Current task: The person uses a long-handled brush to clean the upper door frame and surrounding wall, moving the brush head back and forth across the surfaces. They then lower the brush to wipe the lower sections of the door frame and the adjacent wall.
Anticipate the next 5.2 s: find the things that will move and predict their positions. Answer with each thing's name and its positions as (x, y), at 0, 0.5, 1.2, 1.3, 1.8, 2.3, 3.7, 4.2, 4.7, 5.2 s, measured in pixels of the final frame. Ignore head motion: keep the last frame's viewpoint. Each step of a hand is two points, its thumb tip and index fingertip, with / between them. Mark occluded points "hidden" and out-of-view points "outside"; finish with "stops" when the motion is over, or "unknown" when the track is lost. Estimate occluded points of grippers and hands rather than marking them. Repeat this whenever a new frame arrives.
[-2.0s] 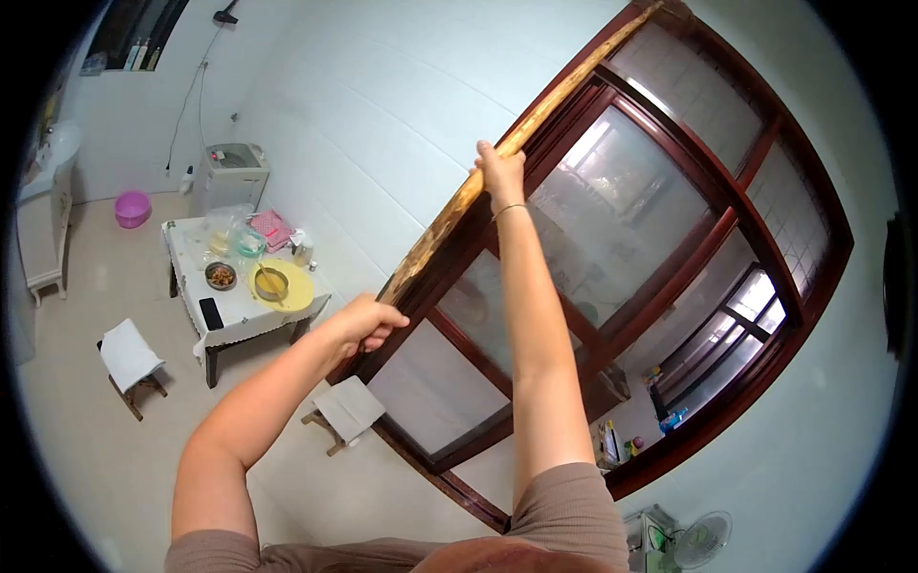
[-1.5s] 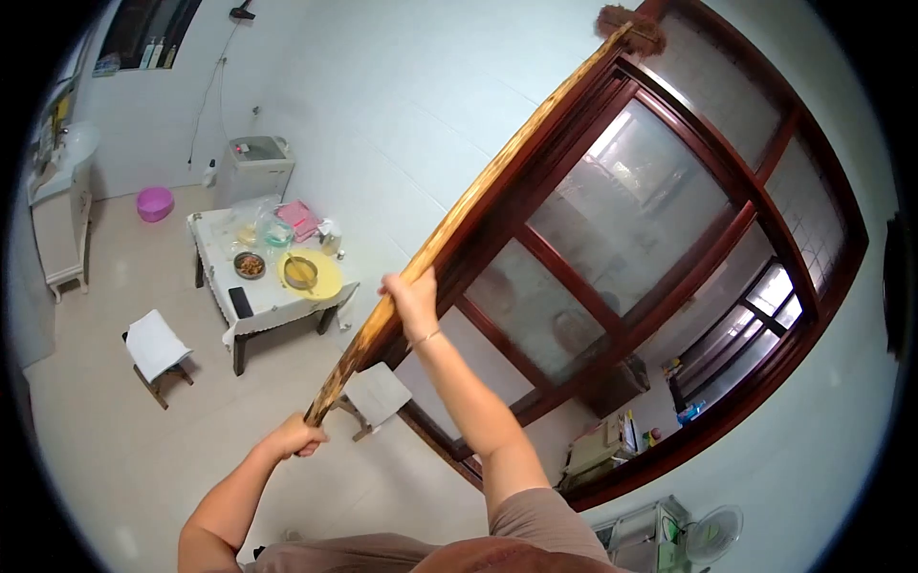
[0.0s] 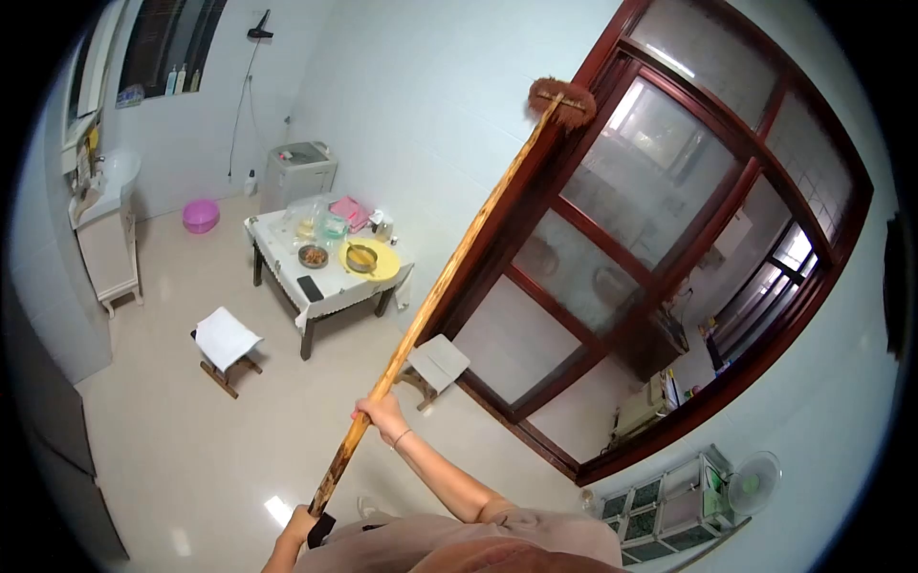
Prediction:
long wooden-handled brush with brown head: (442, 284) (516, 184) (565, 159) (553, 175) (536, 216) (592, 263) (708, 409) (673, 427) (611, 449) (578, 473)
left hand: (327, 507)/(319, 514) (423, 389)/(414, 397) (477, 328)/(469, 318) (462, 359)/(454, 354) (438, 436)/(428, 436) (434, 469)/(426, 467) (548, 517)/(541, 514) (512, 514)/(508, 511) (419, 507)/(416, 503) (395, 519)/(380, 520)
right hand: (360, 392)/(365, 394) (465, 242)/(466, 248) (539, 169)/(532, 162) (523, 204)/(515, 195) (484, 283)/(489, 284) (510, 341)/(515, 340) (652, 436)/(654, 437) (620, 445)/(619, 447) (541, 462)/(540, 465) (494, 487)/(494, 493)

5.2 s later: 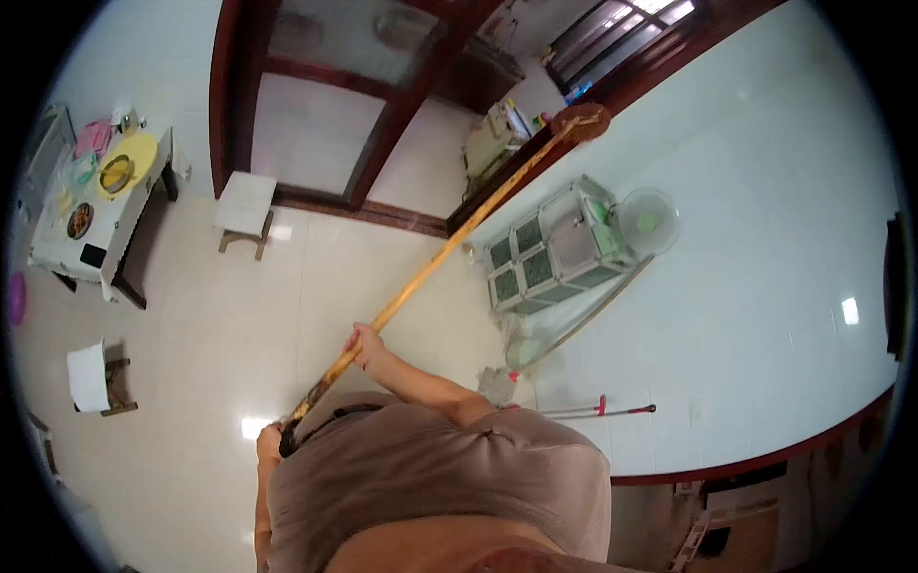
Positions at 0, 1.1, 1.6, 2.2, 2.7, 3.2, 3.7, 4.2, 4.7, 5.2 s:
long wooden-handled brush with brown head: (435, 262) (478, 212) (409, 293) (515, 155) (502, 186) (421, 278) (405, 283) (532, 175) (517, 180) (430, 274)
left hand: (290, 425)/(282, 432) (340, 383)/(334, 383) (296, 458)/(291, 451) (375, 340)/(368, 343) (373, 340)/(368, 341) (332, 418)/(327, 419) (296, 462)/(290, 458) (367, 332)/(357, 330) (355, 328)/(344, 328) (277, 421)/(270, 425)
right hand: (353, 322)/(356, 329) (409, 257)/(411, 261) (352, 338)/(354, 348) (443, 205)/(444, 213) (450, 209)/(452, 216) (383, 297)/(386, 301) (341, 343)/(344, 351) (477, 197)/(464, 201) (455, 204)/(450, 210) (364, 312)/(357, 319)

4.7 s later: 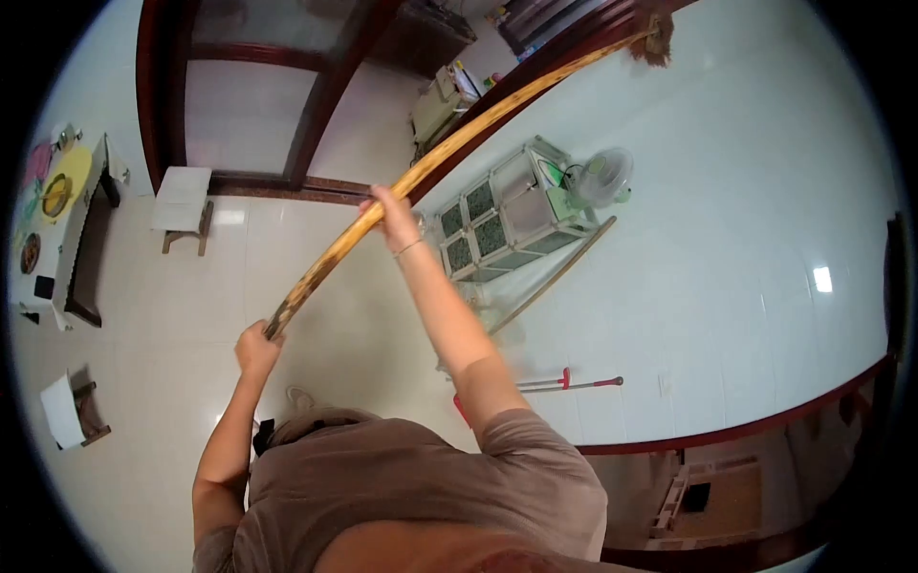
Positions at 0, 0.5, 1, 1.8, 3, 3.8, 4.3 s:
long wooden-handled brush with brown head: (448, 148) (358, 262) (322, 327) (347, 277) (305, 309) (386, 202) (396, 211)
left hand: (282, 332)/(271, 333) (224, 437)/(218, 442) (222, 488)/(220, 491) (225, 444)/(222, 444) (216, 463)/(215, 466) (247, 390)/(241, 387) (262, 417)/(256, 416)
right hand: (375, 182)/(372, 189) (288, 313)/(283, 322) (275, 368)/(272, 372) (312, 292)/(309, 297) (286, 319)/(290, 322) (340, 215)/(347, 224) (333, 257)/(343, 264)

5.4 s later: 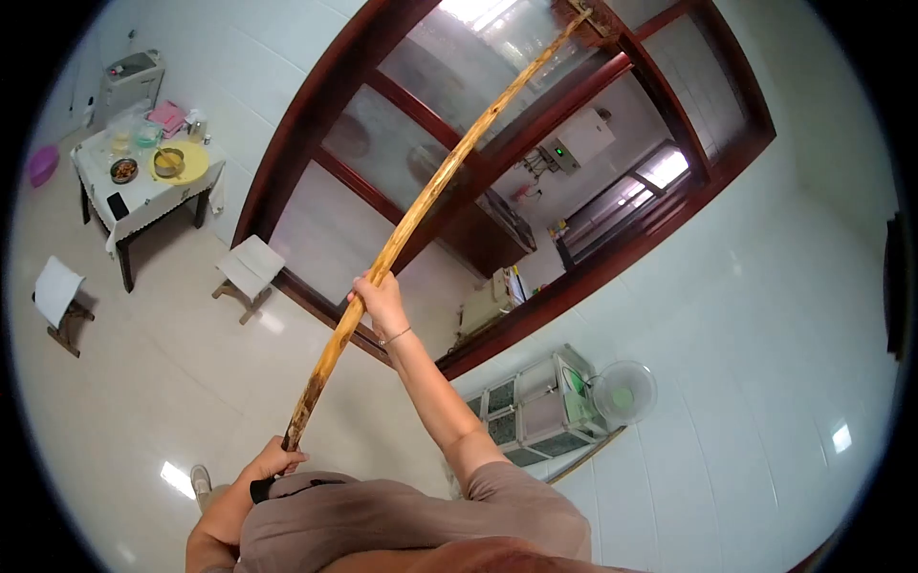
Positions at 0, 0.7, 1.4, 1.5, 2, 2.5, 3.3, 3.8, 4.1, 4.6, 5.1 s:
long wooden-handled brush with brown head: (422, 205) (333, 131) (254, 126) (243, 150) (236, 202) (231, 104) (129, 206) (130, 298) (140, 329) (174, 291) (236, 112)
left hand: (306, 453)/(295, 455) (215, 398)/(203, 401) (160, 405)/(150, 408) (155, 430)/(147, 432) (161, 495)/(157, 497) (139, 369)/(133, 379) unknown
right hand: (357, 276)/(364, 272) (273, 191)/(275, 196) (196, 195)/(204, 190) (182, 223)/(191, 219) (155, 322)/(160, 319) (177, 149)/(181, 155) (70, 281)/(73, 274) (85, 373)/(83, 366) (108, 388)/(109, 387) (106, 384)/(112, 387) (201, 130)/(202, 135)

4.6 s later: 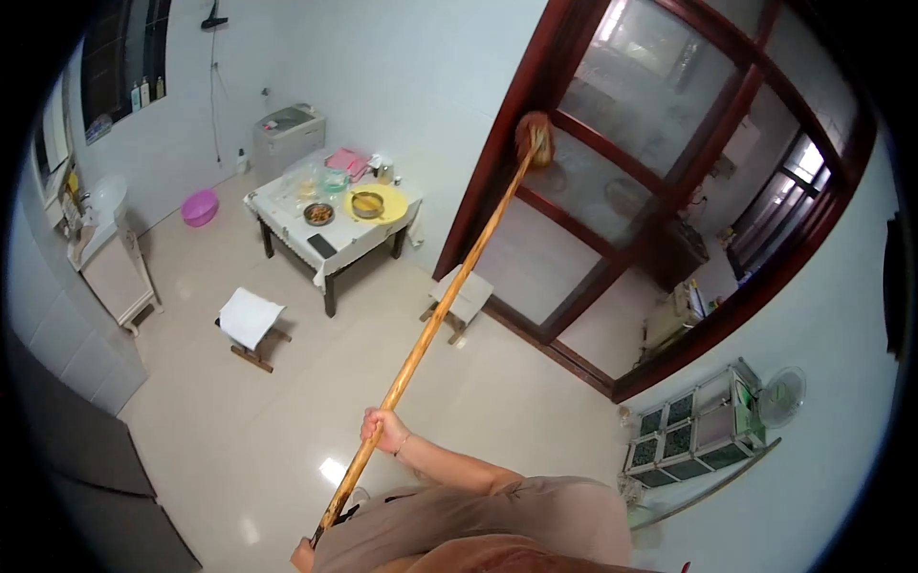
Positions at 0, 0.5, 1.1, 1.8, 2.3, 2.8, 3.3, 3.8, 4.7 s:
long wooden-handled brush with brown head: (432, 327) (512, 190) (448, 325) (557, 245) (511, 325) (543, 293) (601, 241) (559, 300) (601, 238)
left hand: (315, 541)/(313, 548) (407, 388)/(396, 389) (336, 523)/(330, 524) (434, 410)/(425, 413) (358, 493)/(351, 489) (382, 473)/(372, 473) (468, 399)/(457, 401) (396, 472)/(387, 472) (421, 408)/(413, 406)
right hand: (369, 407)/(375, 410) (480, 203)/(482, 207) (391, 390)/(393, 393) (527, 249)/(530, 254) (446, 371)/(446, 374) (469, 350)/(470, 353) (571, 253)/(574, 258) (499, 345)/(500, 345) (541, 276)/(540, 284)

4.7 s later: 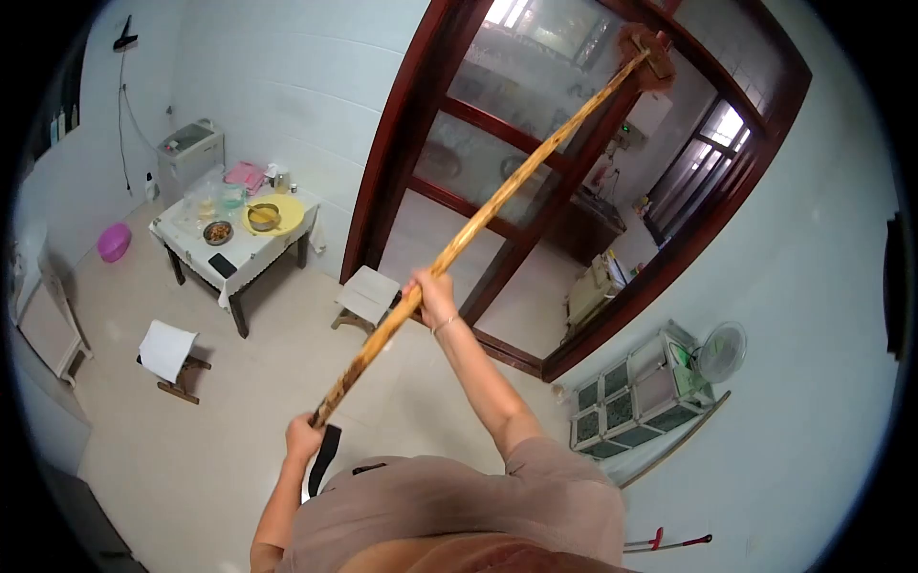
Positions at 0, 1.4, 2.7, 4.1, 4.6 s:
long wooden-handled brush with brown head: (482, 218) (345, 280) (352, 320) (319, 332) (341, 347)
left hand: (324, 422)/(317, 420) (268, 517)/(260, 519) (177, 471)/(172, 472) (159, 489)/(154, 489) (174, 477)/(168, 476)
right hand: (416, 268)/(416, 276) (288, 356)/(292, 360) (267, 363)/(271, 368) (240, 380)/(245, 385) (271, 380)/(273, 380)

